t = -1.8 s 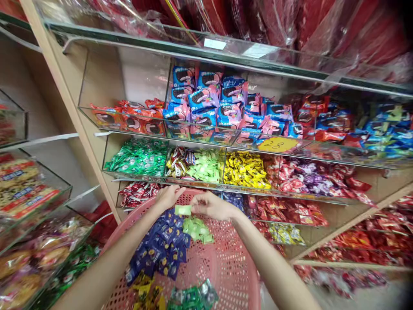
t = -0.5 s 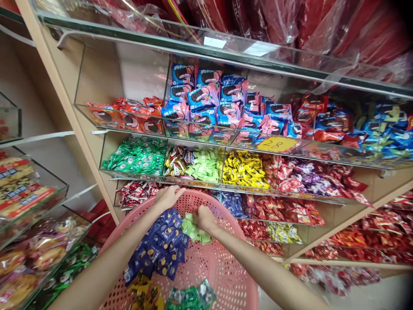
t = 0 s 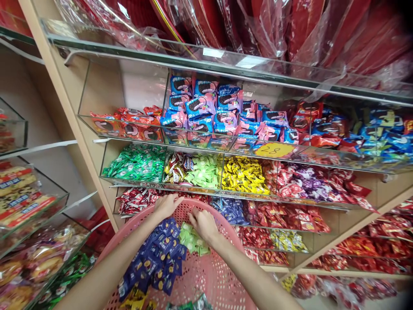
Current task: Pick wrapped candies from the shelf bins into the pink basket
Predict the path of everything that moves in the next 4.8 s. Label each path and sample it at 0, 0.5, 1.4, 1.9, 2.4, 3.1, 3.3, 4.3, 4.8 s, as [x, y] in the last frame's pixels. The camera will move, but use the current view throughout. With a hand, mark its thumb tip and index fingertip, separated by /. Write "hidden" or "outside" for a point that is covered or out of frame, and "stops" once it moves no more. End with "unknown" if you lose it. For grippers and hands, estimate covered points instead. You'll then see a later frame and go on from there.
pink perforated plastic basket: [177, 263] [178, 257] [177, 256] [177, 261] [177, 264] [175, 265] [176, 268] [176, 272] [175, 267]
light green wrapped candy: hidden hidden [205, 173] [198, 183] [204, 188] [201, 189] [194, 189] [199, 233] hidden
right hand: [191, 214]/[193, 218] [205, 184]/[203, 184] [206, 177]/[205, 180] [204, 182]/[203, 187] [207, 183]/[207, 185] [207, 187]/[208, 189] [197, 196]/[198, 198] [206, 248]/[200, 236] unknown

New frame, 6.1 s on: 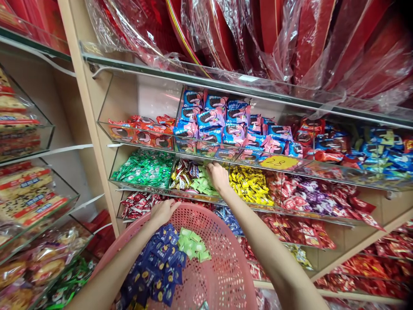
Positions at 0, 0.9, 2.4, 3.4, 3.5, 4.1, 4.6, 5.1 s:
pink perforated plastic basket: [176, 266] [178, 274] [179, 279] [179, 259] [178, 256] [178, 245] [176, 252] [177, 254]
light green wrapped candy: hidden [203, 194] [189, 229] hidden hidden hidden hidden hidden
right hand: [209, 169]/[207, 169] [211, 195]/[210, 197] [200, 232]/[198, 238] unknown

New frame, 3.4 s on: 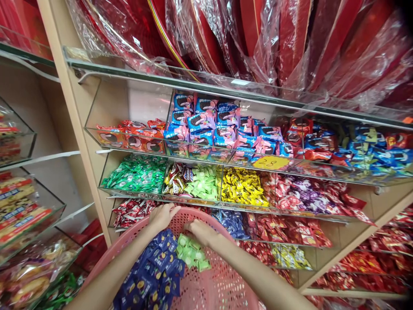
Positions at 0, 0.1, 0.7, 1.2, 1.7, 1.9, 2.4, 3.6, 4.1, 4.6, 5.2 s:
pink perforated plastic basket: [174, 269] [174, 266] [173, 254] [171, 261] [172, 263] [173, 266] [175, 270] [175, 283] stops
light green wrapped candy: hidden hidden hidden hidden hidden [197, 174] [189, 185] [182, 210] [191, 204] [188, 209] [190, 226]

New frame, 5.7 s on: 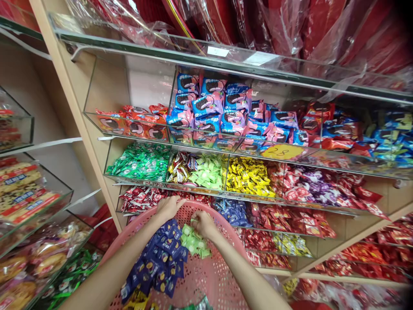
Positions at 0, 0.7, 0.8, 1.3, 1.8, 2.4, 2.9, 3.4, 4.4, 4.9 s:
pink perforated plastic basket: [179, 263] [179, 263] [179, 264] [180, 262] [180, 257] [176, 247] [176, 243] stops
light green wrapped candy: [195, 222] [188, 224] [188, 224] [186, 228] hidden hidden hidden hidden hidden hidden
left hand: [186, 199]/[180, 204] [186, 200]/[180, 204] [186, 200]/[180, 204] [186, 199]/[180, 202] [185, 196]/[179, 202] [178, 195]/[174, 201] [177, 194]/[173, 201] stops
right hand: [195, 223]/[192, 222] [190, 228]/[185, 224] [191, 228]/[186, 223] [193, 225]/[188, 222] [195, 183]/[195, 185] [198, 156]/[198, 153] unknown

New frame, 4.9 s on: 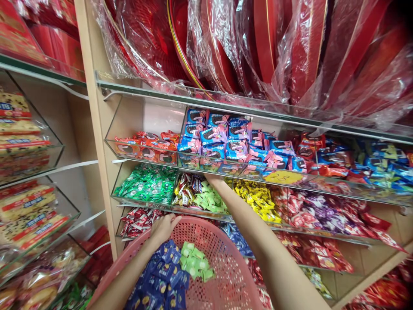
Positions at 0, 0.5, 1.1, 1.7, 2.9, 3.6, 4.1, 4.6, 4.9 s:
pink perforated plastic basket: [178, 274] [178, 279] [180, 295] [180, 306] [182, 304] [181, 306] [182, 307] [182, 302] [180, 298]
light green wrapped candy: hidden [206, 183] [199, 216] [199, 229] [198, 228] [203, 257] hidden hidden hidden
left hand: [180, 217]/[175, 223] [181, 216]/[175, 223] [184, 218]/[178, 225] [187, 223]/[180, 229] [189, 223]/[183, 228] [189, 224]/[182, 229] [190, 225]/[183, 228] [189, 223]/[182, 229] [187, 221]/[180, 227]

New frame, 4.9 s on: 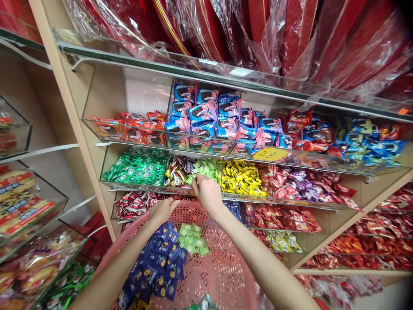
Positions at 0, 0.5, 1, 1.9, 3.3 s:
light green wrapped candy: hidden hidden hidden [191, 188] [189, 227]
right hand: [195, 180]/[196, 183] [194, 159]/[202, 165] [192, 163]/[201, 163] [216, 183]/[200, 185] [191, 229]/[193, 225]

